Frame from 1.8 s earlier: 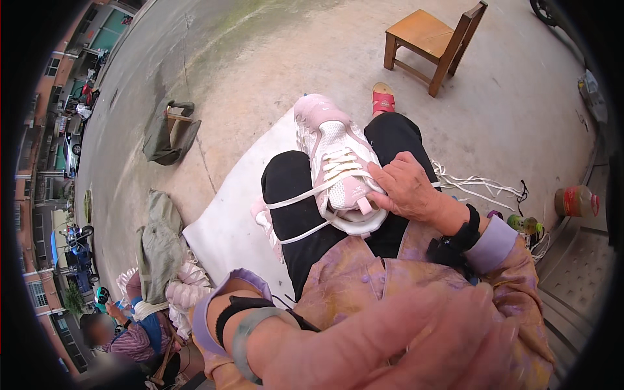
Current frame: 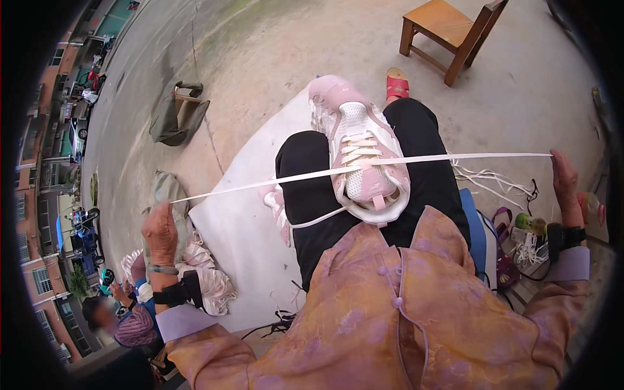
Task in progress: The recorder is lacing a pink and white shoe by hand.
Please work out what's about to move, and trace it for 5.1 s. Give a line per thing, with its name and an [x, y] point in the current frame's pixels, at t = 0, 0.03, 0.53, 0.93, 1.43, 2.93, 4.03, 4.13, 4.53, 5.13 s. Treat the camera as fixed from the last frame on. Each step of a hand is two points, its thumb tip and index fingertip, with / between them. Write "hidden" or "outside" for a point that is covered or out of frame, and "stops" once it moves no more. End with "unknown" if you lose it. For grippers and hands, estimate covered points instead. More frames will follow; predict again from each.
left hand: [170, 206]/[170, 202] [164, 206]/[164, 202] [311, 190]/[316, 200] [315, 139]/[321, 147] [314, 167]/[322, 174] [341, 171]/[337, 170] [345, 187]/[344, 172] [347, 188]/[345, 176] [322, 171]/[322, 149] [332, 161]/[339, 164]
right hand: [553, 157]/[553, 149] [559, 154]/[558, 146] [432, 171]/[429, 184] [406, 147]/[398, 148] [403, 157]/[397, 161] [385, 182]/[386, 176] [438, 188]/[437, 189] [482, 186]/[482, 184] [461, 193]/[458, 181] [418, 198]/[414, 180]

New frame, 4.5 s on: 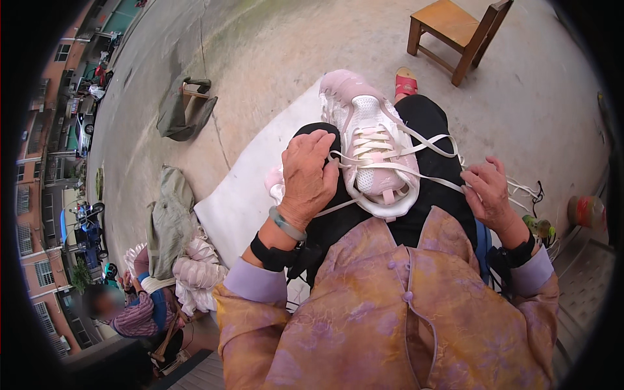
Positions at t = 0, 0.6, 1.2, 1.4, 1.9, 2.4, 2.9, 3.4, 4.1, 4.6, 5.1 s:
laced pink and white shoe upper stack: [371, 142] [371, 142] [367, 122] [365, 122] [362, 123] [369, 140] stops
white shoelace: [374, 158] [372, 159] [393, 147] [391, 149] [387, 152] [375, 163] [368, 164] [370, 161] stops
left hand: [330, 163]/[332, 141] [341, 152]/[348, 155] [390, 168]/[386, 160] [384, 165]/[382, 160] [386, 170]/[385, 160] [263, 225]/[263, 225] [260, 217]/[258, 211] [313, 181]/[313, 160] [324, 162]/[329, 155] [331, 192]/[331, 176] [337, 192]/[342, 188]
right hand: [469, 189]/[466, 176] [427, 192]/[423, 174] [395, 185]/[396, 153] [399, 183]/[400, 154] [398, 179]/[394, 155] [405, 179]/[406, 146] [404, 180]/[404, 146] [403, 137]/[397, 132] [404, 137]/[401, 137] [436, 186]/[440, 180] [444, 175]/[441, 166]

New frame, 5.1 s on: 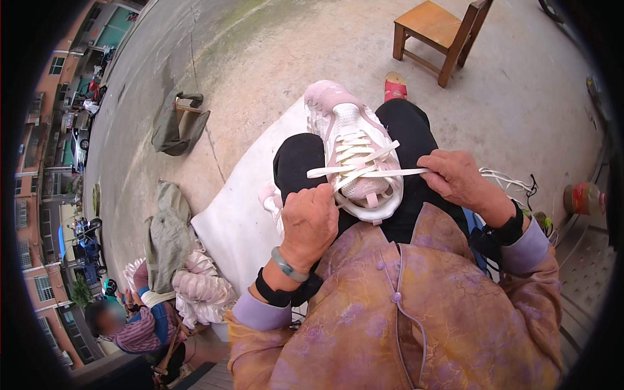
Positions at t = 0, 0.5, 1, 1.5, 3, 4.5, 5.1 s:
laced pink and white shoe upper stack: [353, 150] [344, 145] [354, 152] [354, 152] [349, 138] [353, 149] [360, 147]
white shoelace: [358, 168] [345, 168] [352, 166] [358, 168] [350, 164] [362, 167] [366, 164]
left hand: [325, 199]/[329, 194] [405, 257]/[395, 257] [302, 218]/[305, 210] [315, 207]/[317, 205] [372, 184]/[374, 181] [315, 203]/[318, 186] [279, 202]/[286, 191]
right hand: [429, 175]/[425, 166] [367, 184]/[367, 172] [378, 129]/[371, 127] [472, 182]/[471, 181] [387, 166]/[387, 163] [392, 180]/[396, 159] [398, 180]/[403, 161]

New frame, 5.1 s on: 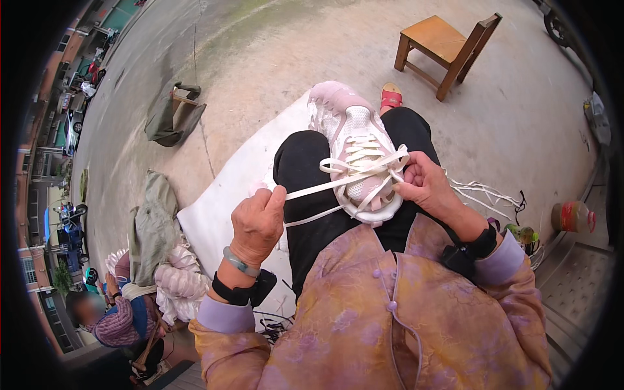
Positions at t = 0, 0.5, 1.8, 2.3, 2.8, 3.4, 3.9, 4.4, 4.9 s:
white shoelace: [365, 168] [362, 167] [354, 164] [360, 162] [360, 172] [343, 172] stops
unlaced pink and white shoe upper stack: [264, 201] [264, 201] [264, 201] [264, 201] [264, 201] [264, 201] [264, 201] [256, 199] [188, 180]
left hand: [274, 199]/[283, 188] [260, 179]/[267, 195] [332, 171]/[330, 171] [339, 174]/[337, 167] [315, 174]/[319, 175] [240, 219]/[243, 222] [276, 224]/[264, 206] [285, 220]/[286, 228] [227, 160]/[218, 175]
right hand: [395, 186]/[401, 167] [363, 205]/[357, 205] [355, 189]/[352, 194] [349, 187]/[346, 190] [416, 212]/[418, 217] [456, 357]/[429, 336] outside [451, 217]/[418, 230] [350, 211]/[351, 209]

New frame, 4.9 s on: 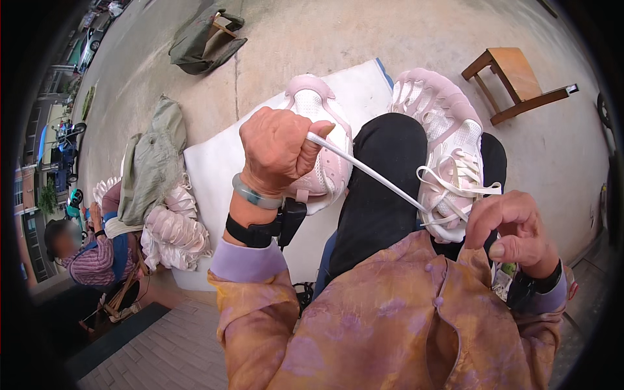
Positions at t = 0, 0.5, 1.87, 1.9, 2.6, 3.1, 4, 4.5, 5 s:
unlaced pink and white shoe upper stack: [317, 146] [344, 111] [366, 103] [366, 104] [370, 130] [446, 118] [601, 255] hidden outside
left hand: [330, 120]/[306, 134] [369, 234]/[339, 209] [320, 108]/[330, 109] [319, 107]/[330, 109] [315, 82]/[337, 80] [376, 24]/[410, 30] unknown
right hand: [498, 258]/[483, 247] [384, 110]/[387, 113] [530, 302]/[515, 290] [531, 302]/[515, 291] [488, 202]/[485, 179] [432, 246]/[401, 207] [541, 321]/[530, 267] unknown

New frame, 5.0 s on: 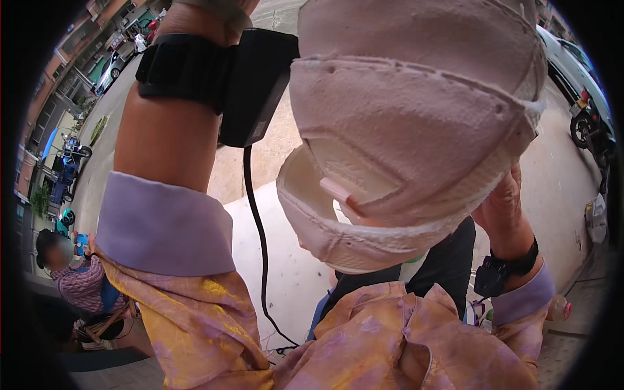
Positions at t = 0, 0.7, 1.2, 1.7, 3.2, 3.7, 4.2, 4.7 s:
unlaced pink and white shoe upper stack: [409, 127] [332, 217] [354, 229] [412, 247] [362, 254] [367, 239] [359, 241] [350, 191]
right hand: [517, 159]/[459, 107] [358, 275]/[351, 250] [401, 294]/[391, 288] [442, 199]/[433, 172] [392, 219]/[408, 235] [461, 227]/[417, 214] [396, 242]/[378, 226] [403, 221]/[387, 200]

